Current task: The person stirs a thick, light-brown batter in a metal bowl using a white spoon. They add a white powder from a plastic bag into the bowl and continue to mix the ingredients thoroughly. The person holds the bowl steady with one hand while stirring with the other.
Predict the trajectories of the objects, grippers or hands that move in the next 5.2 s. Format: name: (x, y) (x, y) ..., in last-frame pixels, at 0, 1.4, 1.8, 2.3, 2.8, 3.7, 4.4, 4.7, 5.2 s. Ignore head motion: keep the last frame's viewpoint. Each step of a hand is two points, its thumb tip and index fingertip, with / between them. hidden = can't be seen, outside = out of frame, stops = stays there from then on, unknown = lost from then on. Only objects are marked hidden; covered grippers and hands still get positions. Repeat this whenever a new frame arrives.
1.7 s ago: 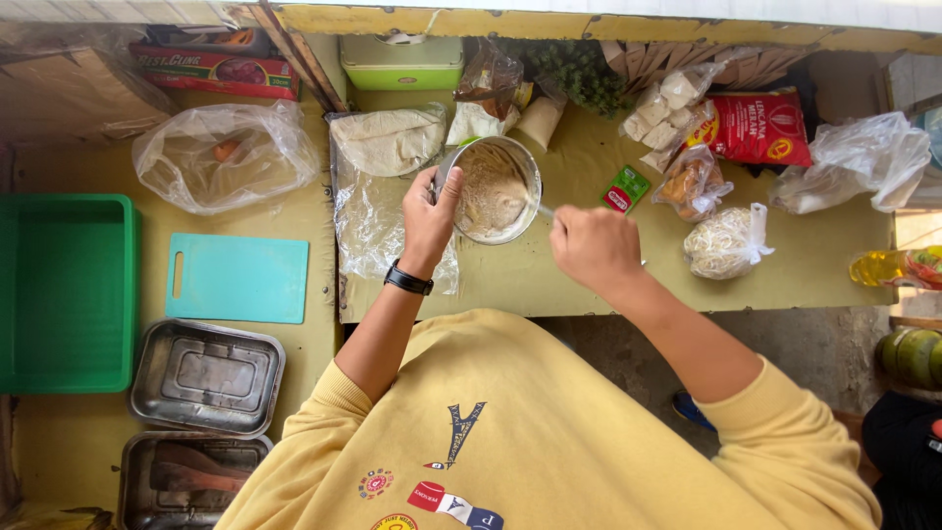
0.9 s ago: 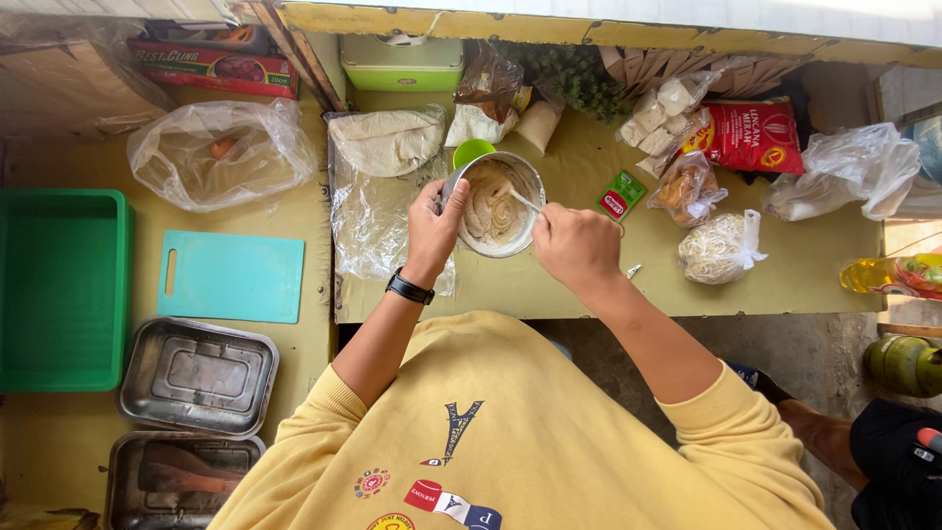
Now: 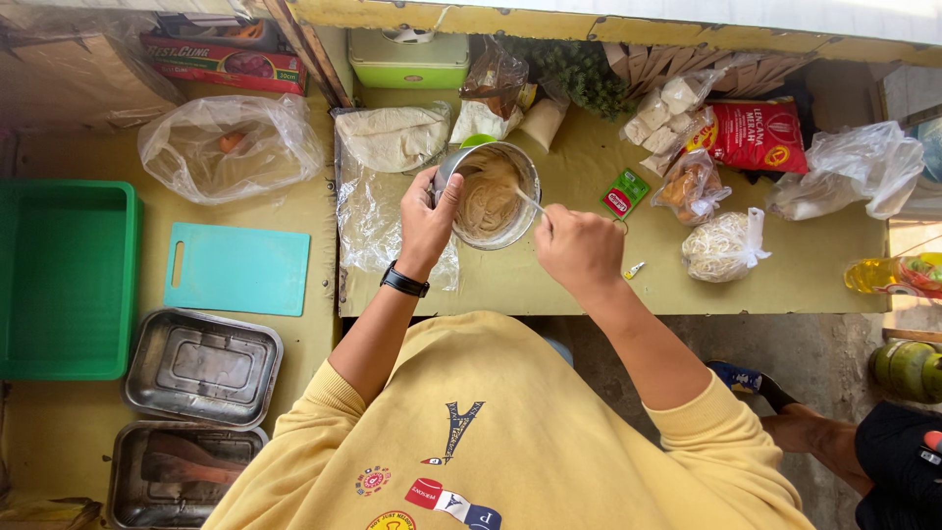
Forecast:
silvery-white spoon: (530, 200) (528, 214) (523, 197) (524, 215) (510, 235) (498, 247) (518, 171) (480, 207) (521, 177)
left hand: (458, 178)/(452, 168) (446, 174)/(444, 158) (447, 172)/(445, 157) (440, 169)/(436, 153) (453, 169)/(440, 157) (473, 183)/(449, 162) (463, 172)/(464, 175) (446, 165)/(459, 173) (485, 181)/(468, 176)
right hand: (542, 218)/(545, 222) (539, 227)/(542, 232) (536, 215)/(538, 217) (535, 226)/(536, 231) (528, 242)/(530, 246) (516, 255)/(508, 261) (535, 188)/(537, 190) (517, 226)/(515, 224) (559, 198)/(558, 190)

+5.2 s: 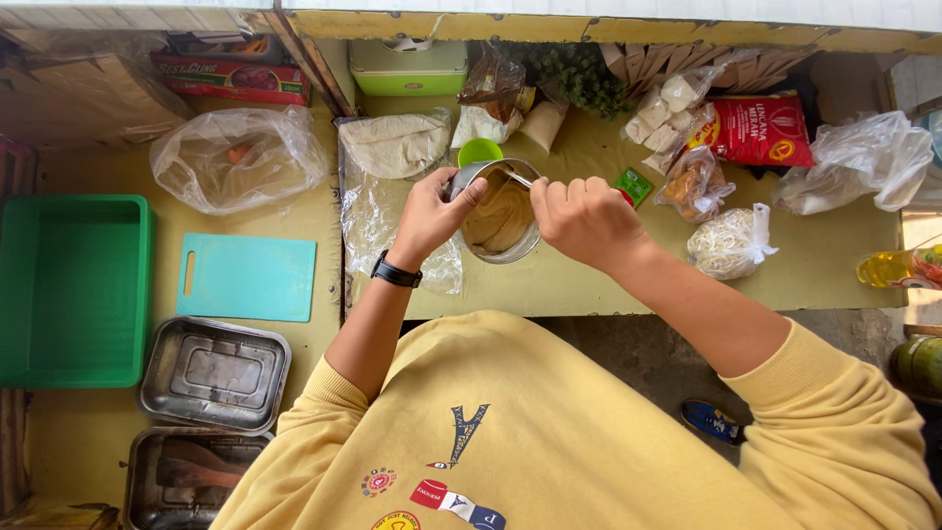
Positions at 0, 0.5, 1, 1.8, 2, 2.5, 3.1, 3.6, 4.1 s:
metal bowl of batter: (497, 211) (494, 200) (486, 201) (502, 212) (495, 213) (495, 221) (487, 205) (481, 203) (477, 201)
silvery-white spoon: (520, 180) (516, 248) (536, 212) (524, 233) (543, 222) (521, 220) (531, 224) (522, 236) (508, 244)
left hand: (484, 185)/(469, 181) (494, 183)/(458, 170) (475, 191)/(451, 169) (487, 204)/(467, 179) (474, 198)/(462, 178) (480, 200)/(463, 186) (468, 190)/(449, 174) (460, 190)/(441, 170) (456, 189)/(436, 166)
right hand: (557, 200)/(557, 191) (536, 259)/(537, 269) (564, 237)/(568, 239) (542, 247)/(542, 250) (560, 241)/(563, 244) (537, 237)/(534, 241) (541, 243)/(538, 248) (530, 253)/(531, 259) (520, 259)/(523, 268)

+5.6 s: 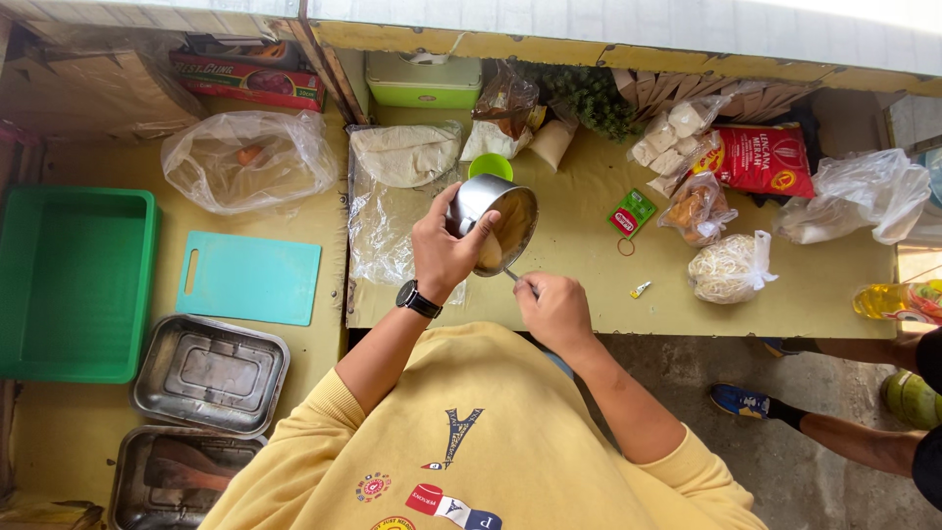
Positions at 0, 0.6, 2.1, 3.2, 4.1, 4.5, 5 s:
silvery-white spoon: (509, 272) (529, 246) (530, 259) (515, 276) (532, 234) (499, 288) (539, 234)
left hand: (494, 214)/(461, 186) (487, 212)/(463, 189) (473, 208)/(451, 182) (487, 217)/(456, 191) stops
right hand: (522, 283)/(522, 291) (539, 256)/(537, 263) (538, 270)/(536, 279) (526, 287)/(529, 296) (560, 262)/(561, 258) (514, 297)/(506, 307) (564, 266)/(568, 264)

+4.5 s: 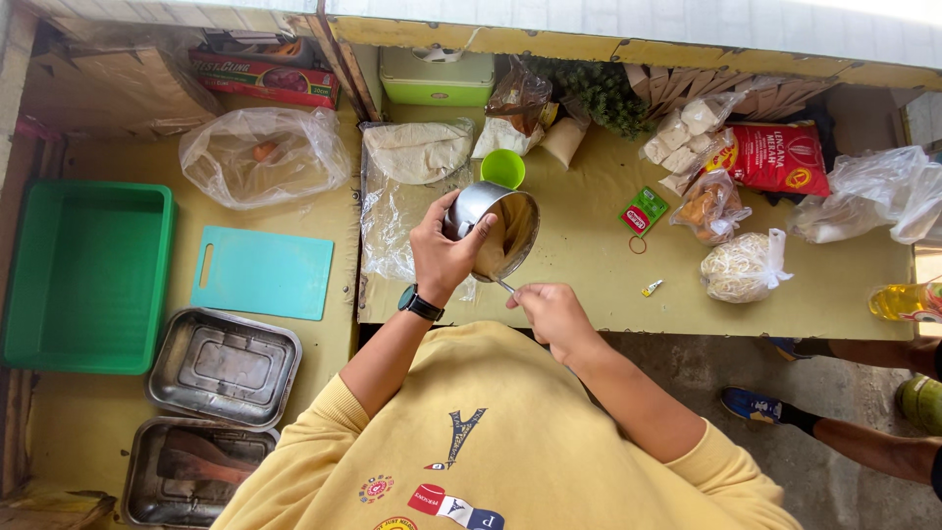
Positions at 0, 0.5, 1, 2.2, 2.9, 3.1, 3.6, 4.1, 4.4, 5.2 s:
metal bowl of batter: (493, 231) (502, 229) (498, 219) (502, 230) (494, 211) (493, 218) (481, 229) (485, 214) stops
silvery-white spoon: (505, 286) (547, 231) (537, 243) (540, 230) (530, 253) (531, 254) (513, 259) (529, 231) (516, 271) (535, 238)
left hand: (492, 217)/(459, 190) (492, 211)/(466, 189) (482, 214)/(452, 185) (494, 200)/(479, 186) (463, 210)/(451, 193) (448, 224)/(465, 201) (418, 224)/(484, 209) (427, 211)/(480, 200) (438, 214)/(477, 201) (433, 217)/(481, 200)
right hand: (519, 295)/(512, 304) (571, 264)/(575, 261) (556, 252)/(549, 258) (573, 255)/(574, 247) (546, 259)/(538, 262) (548, 256)/(542, 261) (534, 263)/(531, 270) (543, 254)/(550, 252) (522, 279)/(524, 280) (546, 252)/(545, 258)

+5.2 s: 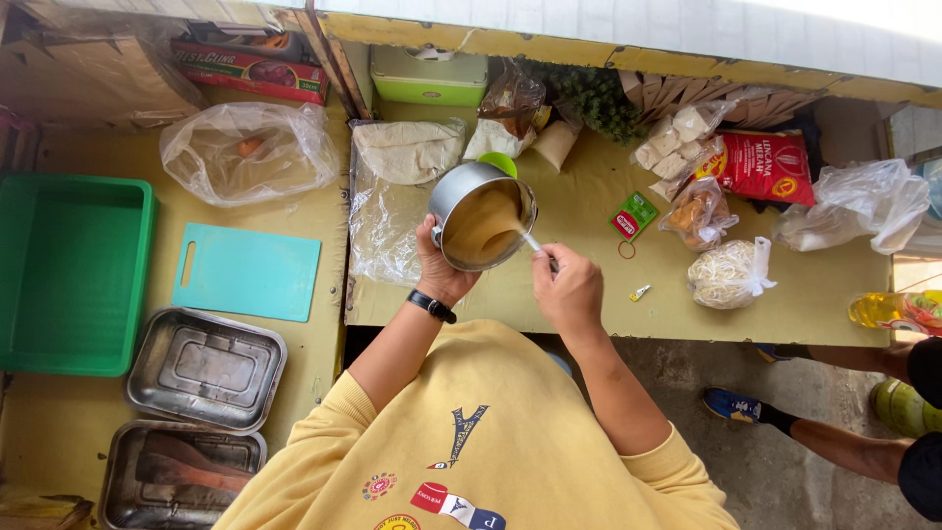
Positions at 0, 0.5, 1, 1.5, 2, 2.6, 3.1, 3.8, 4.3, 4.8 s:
metal bowl of batter: (483, 215) (492, 212) (494, 216) (496, 216) (494, 246) (495, 227) (500, 232) (494, 230) (491, 224) (489, 219)
silvery-white spoon: (528, 238) (518, 244) (534, 240) (522, 254) (538, 236) (546, 227) (523, 241) (539, 258) (534, 264) (522, 274)
left hand: (428, 215)/(475, 200) (441, 215)/(479, 196) (441, 217)/(484, 202) (438, 217)/(487, 203) (441, 228)/(497, 222) (448, 220)/(487, 208) (452, 232)/(494, 216) (448, 231)/(489, 214) (445, 229)/(486, 209) (443, 223)/(482, 203)
right hand: (539, 253)/(539, 258) (526, 254)/(526, 259) (540, 257)/(541, 260) (529, 266)/(529, 270) (551, 244)/(559, 249) (566, 252)/(577, 253) (534, 253)/(528, 262) (549, 269)/(553, 275) (545, 272)/(545, 277) (533, 285)/(533, 288)

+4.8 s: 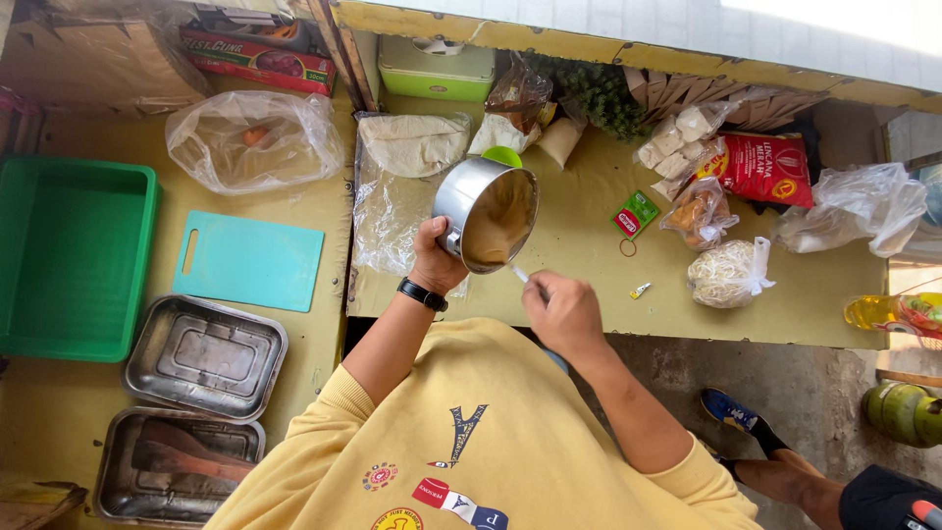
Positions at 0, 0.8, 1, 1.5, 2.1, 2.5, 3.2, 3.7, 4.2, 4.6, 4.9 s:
silvery-white spoon: (518, 271) (537, 252) (510, 274) (513, 263) (542, 240) (540, 237) (511, 277) (505, 267) (507, 251) (509, 266) (535, 250)
right hand: (528, 282)/(528, 284) (545, 261)/(545, 266) (523, 282)/(523, 287) (527, 275)/(527, 280) (548, 253)/(549, 260) (547, 250)/(546, 255) (522, 285)/(524, 289) (521, 276)/(521, 280) (519, 259)/(521, 261) (525, 269)/(526, 272) (544, 260)/(545, 265)

